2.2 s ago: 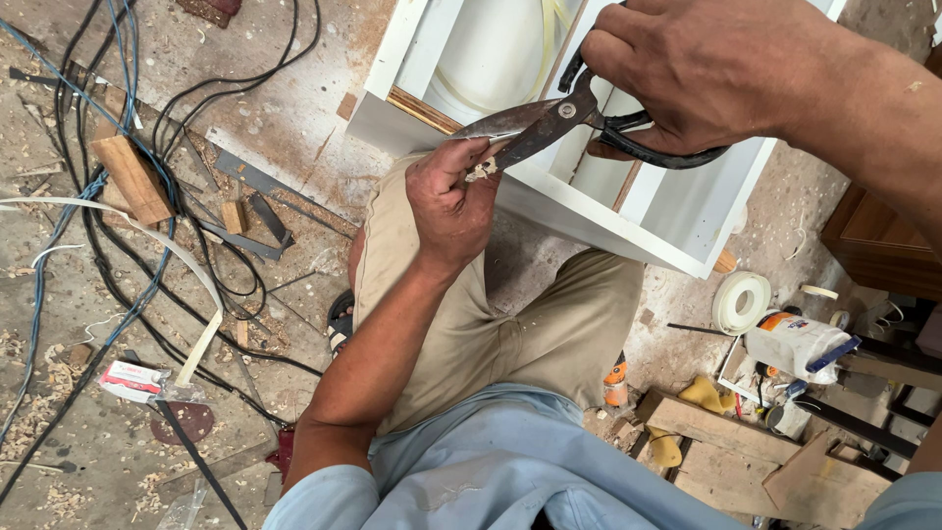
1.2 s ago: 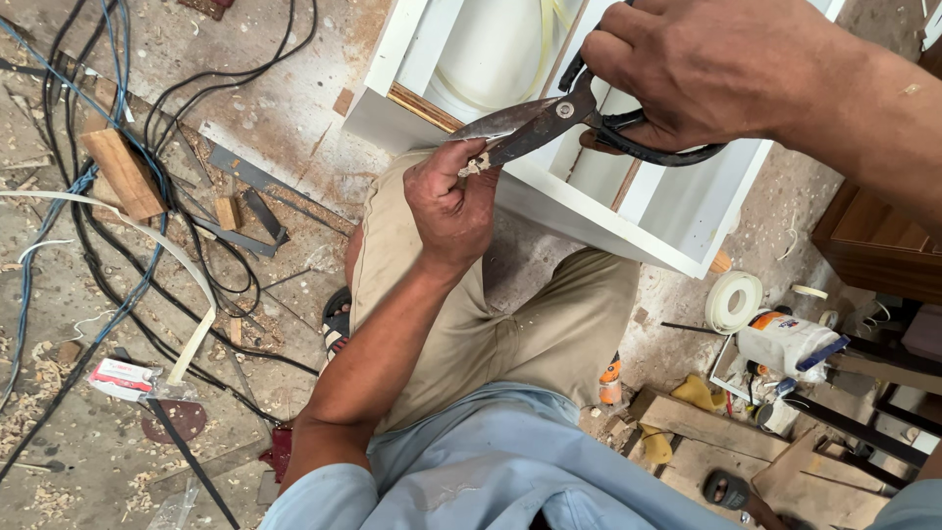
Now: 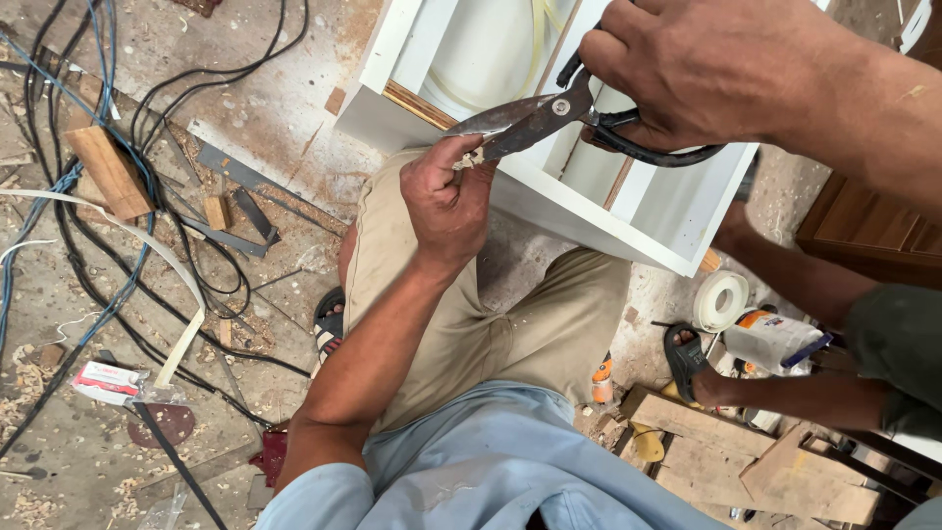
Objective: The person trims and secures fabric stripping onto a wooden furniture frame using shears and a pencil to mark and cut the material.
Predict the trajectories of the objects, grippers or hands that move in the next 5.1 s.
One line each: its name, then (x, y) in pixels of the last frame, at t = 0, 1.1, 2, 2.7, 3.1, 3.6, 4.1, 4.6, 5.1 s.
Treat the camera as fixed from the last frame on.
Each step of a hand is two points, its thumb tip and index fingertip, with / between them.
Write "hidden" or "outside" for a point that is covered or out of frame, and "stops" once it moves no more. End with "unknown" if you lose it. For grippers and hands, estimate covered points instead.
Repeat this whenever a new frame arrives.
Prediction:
large black-handled metal shears: (568, 106) (566, 104) (567, 107) (615, 58) (608, 184) (602, 151) (450, 144) (450, 164) (445, 152)
white edge banding strip: (567, 199) (558, 197) (560, 199) (543, 187) (539, 180) (526, 165) (571, 191) stops
left hand: (491, 150)/(486, 135) (490, 147)/(485, 132) (492, 148)/(487, 134) (418, 109)/(412, 88) (405, 95)/(363, 87) (429, 97)/(397, 107) (423, 93)/(388, 102) (403, 82)/(380, 102) (397, 86)/(371, 82)
right hand: (616, 122)/(614, 36) (609, 122)/(622, 46) (602, 124)/(622, 49) (596, 111)/(650, 94) (583, 209)/(613, 209) (547, 179)/(560, 167) (458, 144)/(452, 93) (463, 150)/(461, 101) (463, 140)/(461, 98)

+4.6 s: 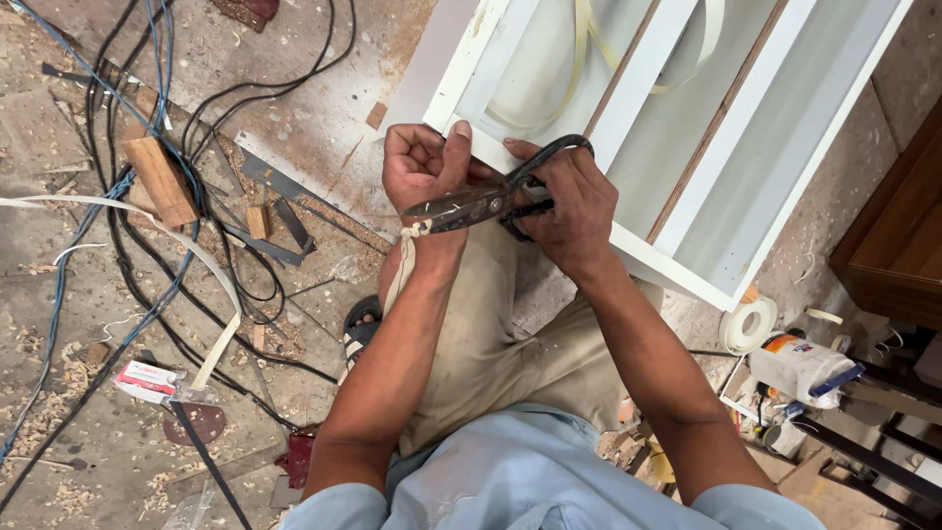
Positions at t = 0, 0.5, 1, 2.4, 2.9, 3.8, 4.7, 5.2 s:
large black-handled metal shears: (500, 202) (496, 191) (717, 194) (674, 330) (579, 328) (549, 295) stops
white edge banding strip: (618, 238) (624, 237) (624, 237) (666, 273) (730, 303) (740, 304) stops
left hand: (460, 124)/(437, 141) (454, 128)/(430, 124) (503, 177)/(512, 162) (486, 172)/(493, 157) (563, 225)/(574, 199) (569, 239)/(573, 201) stops
right hand: (513, 188)/(516, 144) (514, 178)/(517, 142) (661, 200)/(685, 195) (642, 340)/(638, 330) (583, 374)/(538, 378) (553, 325)/(510, 354) (554, 327)/(524, 358) (550, 324)/(524, 361)

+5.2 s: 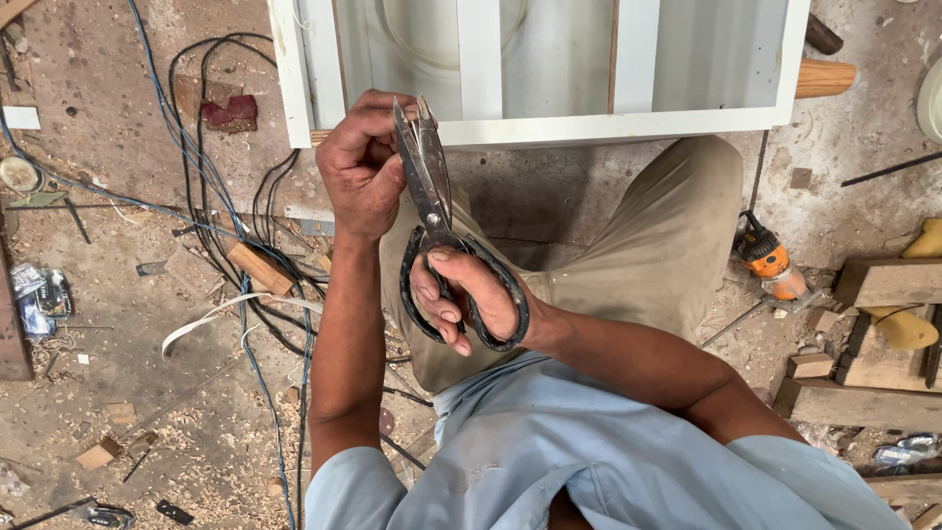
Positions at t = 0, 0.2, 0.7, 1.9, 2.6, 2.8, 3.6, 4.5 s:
right hand: (438, 251)/(442, 294) (439, 252)/(443, 295) (441, 250)/(443, 297) (446, 251)/(447, 302) (446, 254)/(449, 305) (444, 254)/(449, 305) (459, 244)/(448, 302) (461, 246)/(456, 306)

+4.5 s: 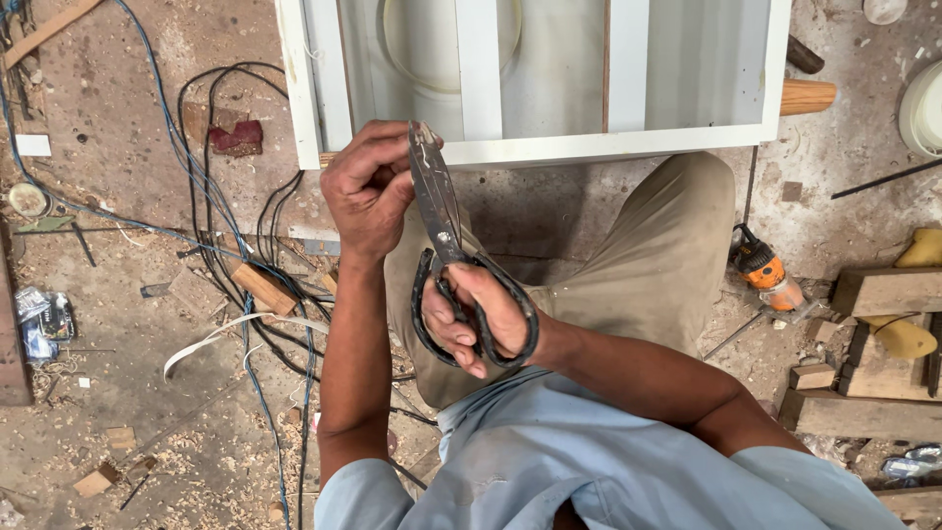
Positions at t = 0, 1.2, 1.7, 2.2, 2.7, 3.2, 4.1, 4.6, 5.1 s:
large black-handled metal shears: (445, 240) (897, 158) (440, 242) (445, 235) (447, 231) (453, 226) (453, 228) (617, 140) (811, 68)
white edge banding strip: (590, 146) (539, 139) (559, 154) (569, 152) (573, 149) (577, 147) (584, 153) (548, 155) (492, 152)
left hand: (423, 168)/(417, 139) (354, 143)/(337, 106) (407, 170)/(398, 137) (431, 175)/(417, 146) (430, 176)/(415, 147) (430, 174)/(421, 165) (432, 177)/(423, 165) (361, 165)/(367, 163) (329, 167)/(309, 175)
right hand: (461, 258)/(456, 317) (742, 213)/(663, 186) (468, 258)/(444, 321) (475, 240)/(456, 310) (478, 235)/(458, 306) (481, 233)/(463, 306) (475, 239)/(466, 305) (625, 167)/(580, 239) (810, 103)/(740, 155)

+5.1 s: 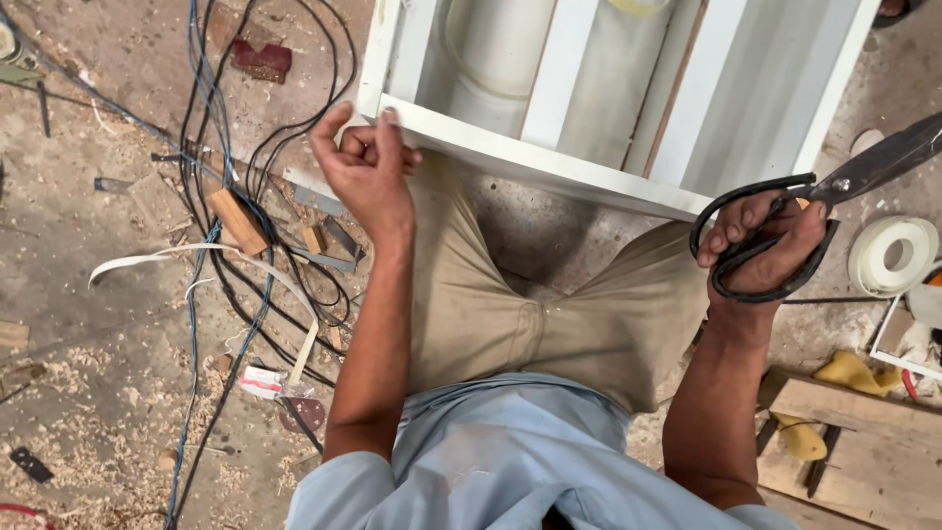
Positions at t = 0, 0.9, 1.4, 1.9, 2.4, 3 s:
large black-handled metal shears: (836, 187) (620, 155) (579, 146) (705, 175) (544, 224) (466, 213)
white edge banding strip: (548, 162) (552, 163) (543, 158) (557, 165) (563, 163) (572, 164)
left hand: (389, 118)/(364, 118) (500, 163)/(489, 126) (487, 162)/(488, 131) (473, 157)/(478, 131) (427, 136)/(433, 111) (374, 128)/(372, 102)
right hand: (828, 215)/(753, 240) (564, 182)/(584, 175) (537, 180)/(559, 173) (643, 206)/(652, 197) (548, 234)/(550, 180) (496, 223)/(471, 132)

